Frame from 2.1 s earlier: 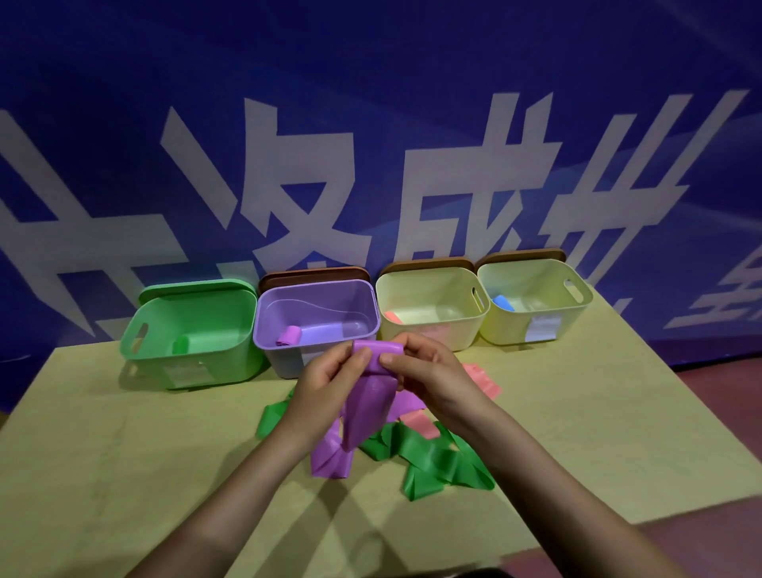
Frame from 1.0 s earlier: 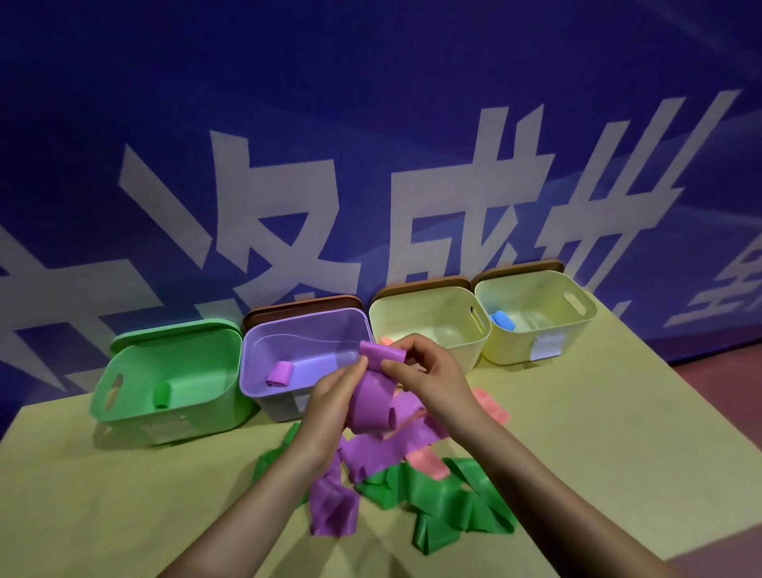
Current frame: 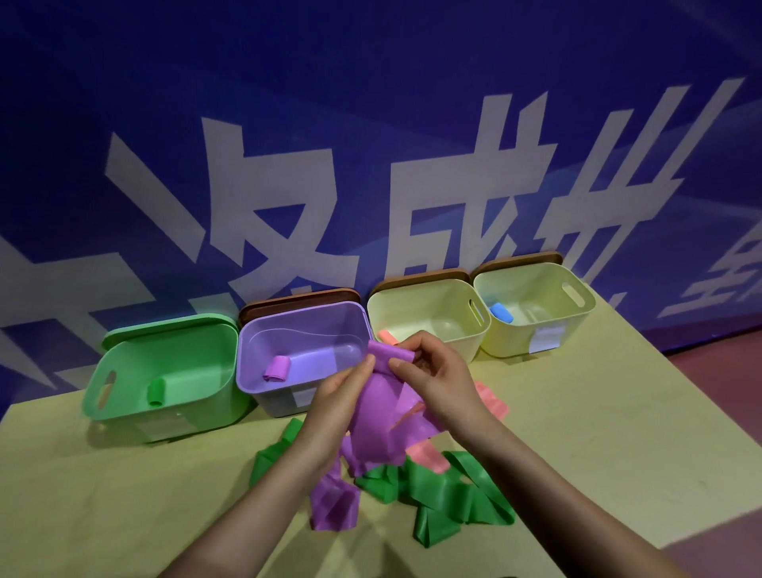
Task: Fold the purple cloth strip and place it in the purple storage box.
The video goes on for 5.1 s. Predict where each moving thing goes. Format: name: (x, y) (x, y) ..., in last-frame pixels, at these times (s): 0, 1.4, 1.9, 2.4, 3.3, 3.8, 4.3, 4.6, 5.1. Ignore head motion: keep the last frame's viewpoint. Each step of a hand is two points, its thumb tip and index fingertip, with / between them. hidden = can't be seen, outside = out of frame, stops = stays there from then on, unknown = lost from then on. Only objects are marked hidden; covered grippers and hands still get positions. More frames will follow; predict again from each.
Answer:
purple cloth strip: (379, 399) (404, 453) (391, 462) (397, 408) (401, 410) (370, 379) (363, 379) (356, 376) (361, 371)
left hand: (372, 354)/(388, 369) (388, 409)/(402, 419) (380, 407)/(397, 420) (392, 375)/(404, 374) (393, 412)/(408, 410) (362, 369)/(376, 362) (349, 375)/(365, 376) (350, 378)/(362, 366) (356, 379)/(359, 358)
right hand: (390, 362)/(398, 361) (406, 401)/(429, 425) (401, 415)/(411, 428) (405, 380)/(395, 364) (407, 403)/(397, 403) (373, 369)/(371, 374) (371, 376)/(356, 361) (369, 378)/(357, 346) (370, 374)/(361, 371)

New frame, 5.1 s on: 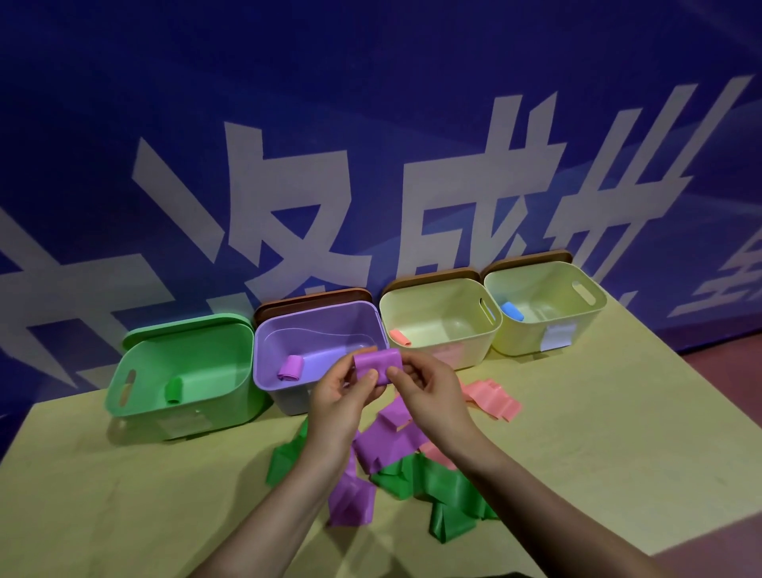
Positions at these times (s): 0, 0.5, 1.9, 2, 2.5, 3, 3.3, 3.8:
purple cloth strip: (379, 365) (377, 387) (323, 351) (321, 361) (311, 353) (314, 360) (308, 367) (305, 366)
left hand: (373, 372)/(376, 352) (368, 386)/(375, 373) (310, 357)/(311, 346) (307, 354)/(313, 345) (302, 347)/(304, 327) (252, 330)/(256, 321) (253, 341)/(257, 328) (254, 342)/(258, 327)
right hand: (387, 367)/(379, 365) (385, 383)/(375, 381) (322, 351)/(321, 342) (321, 357)/(322, 358) (308, 349)/(311, 352) (324, 357)/(322, 359) (313, 361)/(313, 364) (312, 361)/(311, 364)

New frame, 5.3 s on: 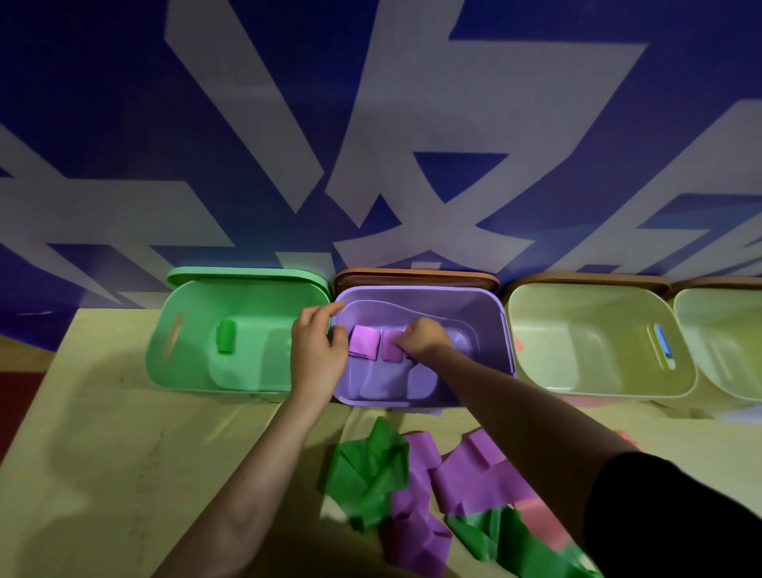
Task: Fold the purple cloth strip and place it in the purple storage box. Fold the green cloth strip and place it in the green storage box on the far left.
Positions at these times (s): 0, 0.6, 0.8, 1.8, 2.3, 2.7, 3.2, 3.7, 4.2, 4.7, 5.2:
green cloth strip: (505, 536) (505, 536) (505, 536) (519, 569) (524, 556) (563, 567) outside (509, 573) (627, 544) outside outside
left hand: (335, 325)/(340, 306) (362, 360)/(371, 337) (393, 408)/(405, 397) (513, 536)/(541, 543) (528, 571)/(518, 549) (571, 542)/(582, 574) (485, 564)/outside (401, 520)/(421, 532) (518, 521)/(526, 510) outside outside
right hand: (397, 338)/(406, 347) (447, 331)/(456, 352) (494, 395)/(498, 421) (549, 575)/(543, 547) (551, 551)/(545, 529) (605, 547)/(598, 560) outside outside outside outside outside

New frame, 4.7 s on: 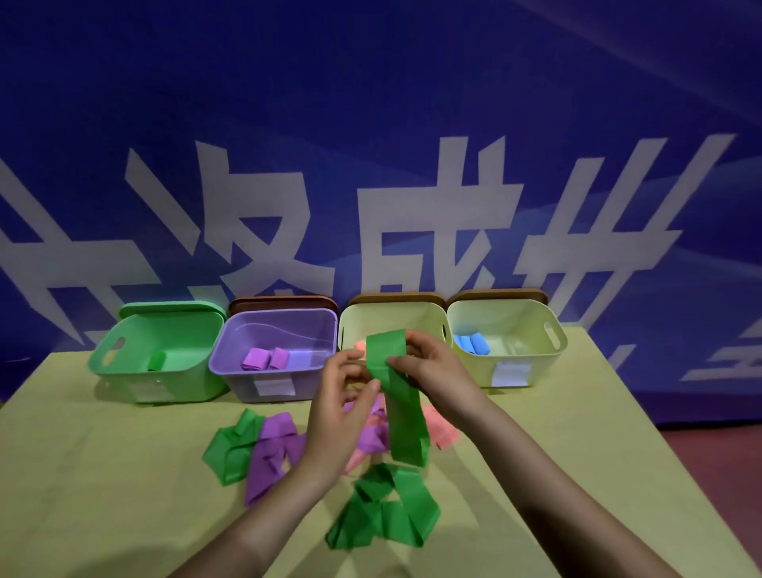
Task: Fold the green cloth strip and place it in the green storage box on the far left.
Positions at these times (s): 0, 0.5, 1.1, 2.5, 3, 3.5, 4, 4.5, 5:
green cloth strip: (399, 393) (354, 405) (124, 416) (36, 369) (35, 372) (35, 414) (70, 392) (70, 399) (76, 395)
left hand: (377, 382)/(366, 357) (335, 385)/(337, 379) (177, 358)/(174, 356) (36, 297)/(41, 287) (85, 299)/(98, 304) (121, 338)/(150, 356) (140, 356)/(161, 353) (147, 339)/(170, 346) (150, 341)/(161, 365)
right hand: (389, 361)/(379, 345) (353, 378)/(332, 373) (206, 359)/(185, 372) (166, 410)/(164, 424) (207, 405)/(215, 398) (135, 347)/(125, 345) (166, 346)/(146, 340) (168, 349)/(159, 345) (166, 349)/(164, 353)

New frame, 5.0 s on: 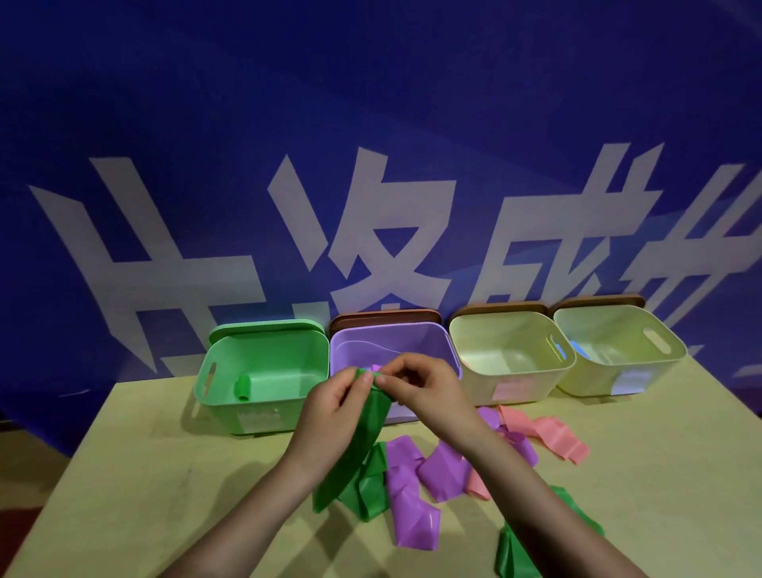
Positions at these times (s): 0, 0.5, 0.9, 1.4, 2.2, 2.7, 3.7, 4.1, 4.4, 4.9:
green cloth strip: (361, 439) (382, 428) (386, 445) (388, 446) (385, 435) (388, 440) (388, 431) (393, 433) (384, 442) (381, 432)
left hand: (372, 368)/(370, 394) (384, 368)/(391, 387) (377, 383)/(393, 390) (386, 379)/(405, 398) (394, 385)/(392, 399) (388, 387)/(400, 394) (385, 384)/(391, 393) (388, 385)/(395, 389) (391, 401)/(403, 399) (380, 380)/(397, 389)
right hand: (373, 376)/(376, 381) (383, 379)/(393, 389) (398, 376)/(400, 379) (403, 392)/(402, 390) (397, 389)/(401, 395) (397, 379)/(399, 382) (398, 392)/(401, 391) (403, 383)/(401, 385) (412, 375)/(404, 370) (407, 388)/(388, 372)

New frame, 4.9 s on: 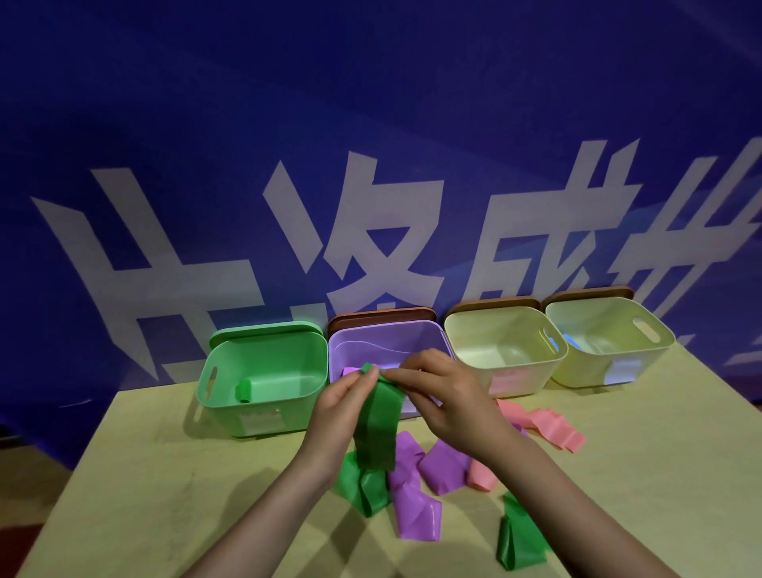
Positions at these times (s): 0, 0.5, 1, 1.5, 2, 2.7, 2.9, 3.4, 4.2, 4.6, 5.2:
green cloth strip: (379, 420) (383, 410) (376, 439) (373, 427) (377, 414) (382, 420) (382, 414) (377, 424) (375, 423) (378, 425) (380, 415)
left hand: (376, 370)/(392, 378) (382, 373)/(389, 383) (386, 381)/(376, 401) (371, 369)/(389, 374) (371, 375)/(387, 374) (382, 372)/(393, 378) (376, 369)/(405, 381) (370, 371)/(393, 373) (376, 375)/(389, 389) (370, 375)/(389, 375) (371, 378)/(388, 373)
right hand: (401, 377)/(383, 362) (393, 378)/(390, 374) (393, 393)/(401, 400) (394, 370)/(385, 363) (381, 373)/(374, 359) (383, 378)/(385, 382) (386, 374)/(388, 374) (389, 379)/(380, 365) (388, 376)/(381, 371) (393, 386)/(373, 371) (394, 378)/(386, 377)

